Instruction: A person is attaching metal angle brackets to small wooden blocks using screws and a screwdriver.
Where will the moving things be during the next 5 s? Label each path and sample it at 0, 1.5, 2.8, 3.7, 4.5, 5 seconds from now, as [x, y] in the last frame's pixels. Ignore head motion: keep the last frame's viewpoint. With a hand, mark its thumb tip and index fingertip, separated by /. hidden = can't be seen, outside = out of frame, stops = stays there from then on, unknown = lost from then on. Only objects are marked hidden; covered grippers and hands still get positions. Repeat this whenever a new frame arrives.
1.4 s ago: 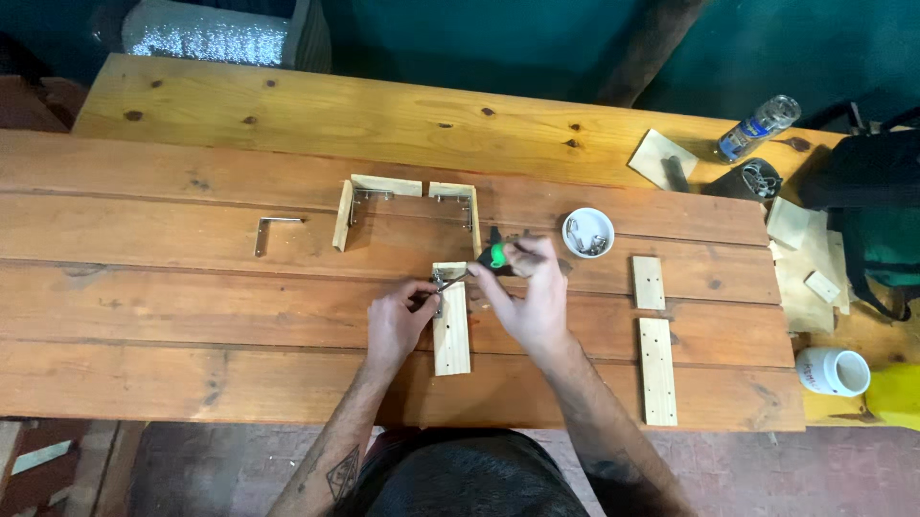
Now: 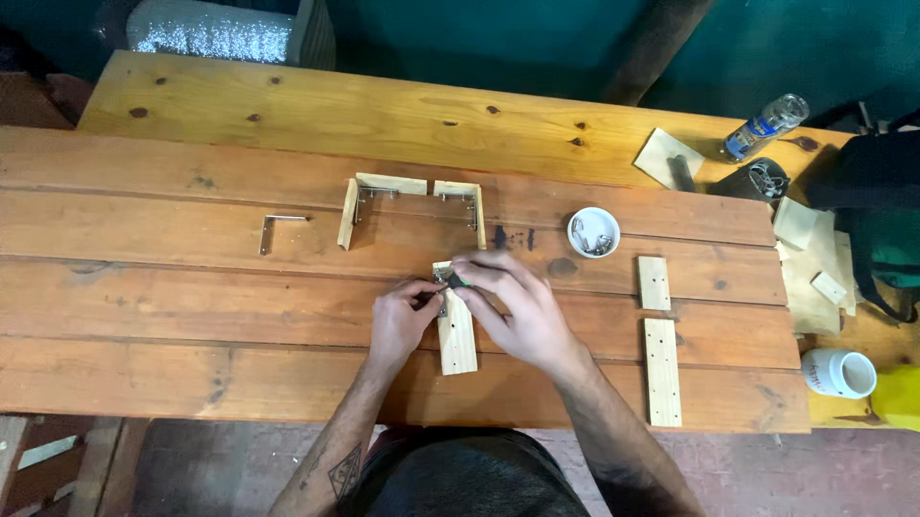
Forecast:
screwdriver with black and green handle: [454, 280] [459, 283] [456, 285] [484, 271] [461, 268] [470, 272]
right hand: [455, 290]/[445, 270] [459, 289]/[457, 273] [454, 293]/[455, 280] [482, 276]/[490, 250] [462, 277]/[455, 252] [470, 279]/[470, 250]

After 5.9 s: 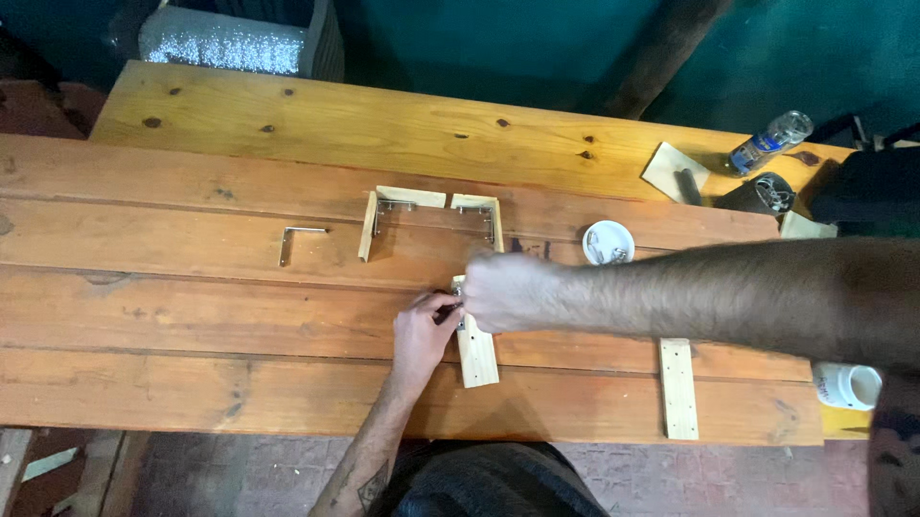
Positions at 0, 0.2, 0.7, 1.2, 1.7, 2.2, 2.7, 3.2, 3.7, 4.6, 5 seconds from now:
screwdriver with black and green handle: hidden hidden [403, 277] [369, 279] [400, 274] [446, 289] [598, 299] [620, 322] [639, 343] stops
small wooden block with metal bracket: [459, 283] [458, 284] [465, 283] [467, 283] [468, 282] [471, 283] [473, 282] [459, 280] [418, 282] stops
left hand: [459, 309]/[457, 301] [459, 309]/[458, 302] [458, 310]/[461, 299] [459, 313]/[459, 299] [460, 314]/[460, 299] [459, 308]/[460, 300] [449, 316]/[451, 310] [460, 305]/[464, 297] [420, 302]/[420, 296] stops
right hand: [488, 290]/[509, 307] [487, 304]/[503, 320] [492, 310]/[516, 322] [493, 314]/[496, 339] [518, 289]/[523, 309] [519, 293]/[521, 310] [608, 325]/[612, 325] [592, 346]/[595, 329] [469, 367]/[497, 333] [497, 348]/[489, 344] [494, 353]/[497, 329]

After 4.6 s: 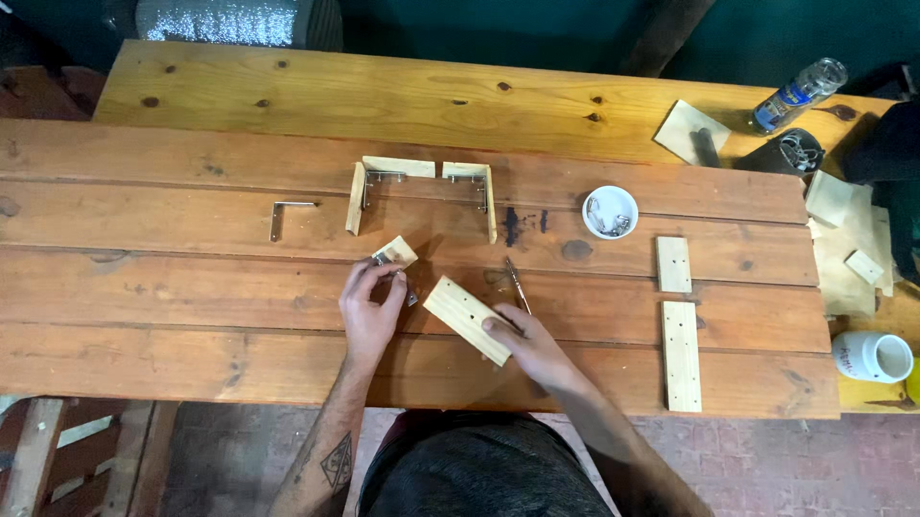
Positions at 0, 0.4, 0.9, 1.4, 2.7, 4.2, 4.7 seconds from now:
small wooden block with metal bracket: [395, 254] [393, 254] [394, 254] [393, 254] [393, 254] [394, 253] [444, 248]
left hand: [400, 275]/[401, 269] [399, 275]/[399, 269] [399, 276]/[400, 271] [400, 275]/[399, 269] [399, 275]/[399, 269] [398, 274]/[398, 268] [443, 265]/[446, 258]
right hand: [482, 322]/[477, 318] [481, 327]/[486, 303] [500, 312]/[492, 282] [499, 323]/[505, 321] [472, 333]/[475, 310] [482, 324]/[479, 296] [464, 342]/[465, 298]

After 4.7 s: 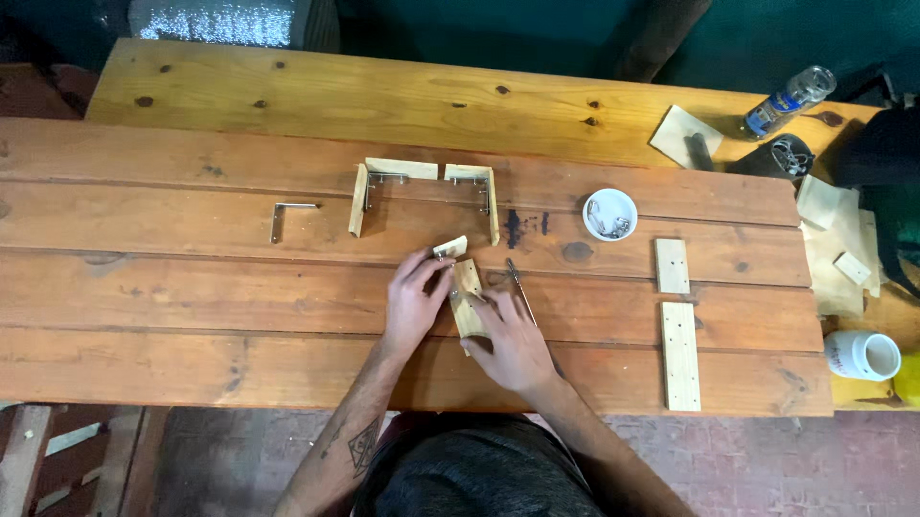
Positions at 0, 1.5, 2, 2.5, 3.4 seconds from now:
right hand: [469, 345]/[470, 300] [471, 362]/[457, 306] [472, 365]/[462, 308] [479, 355]/[467, 302] [617, 345]/[613, 327]

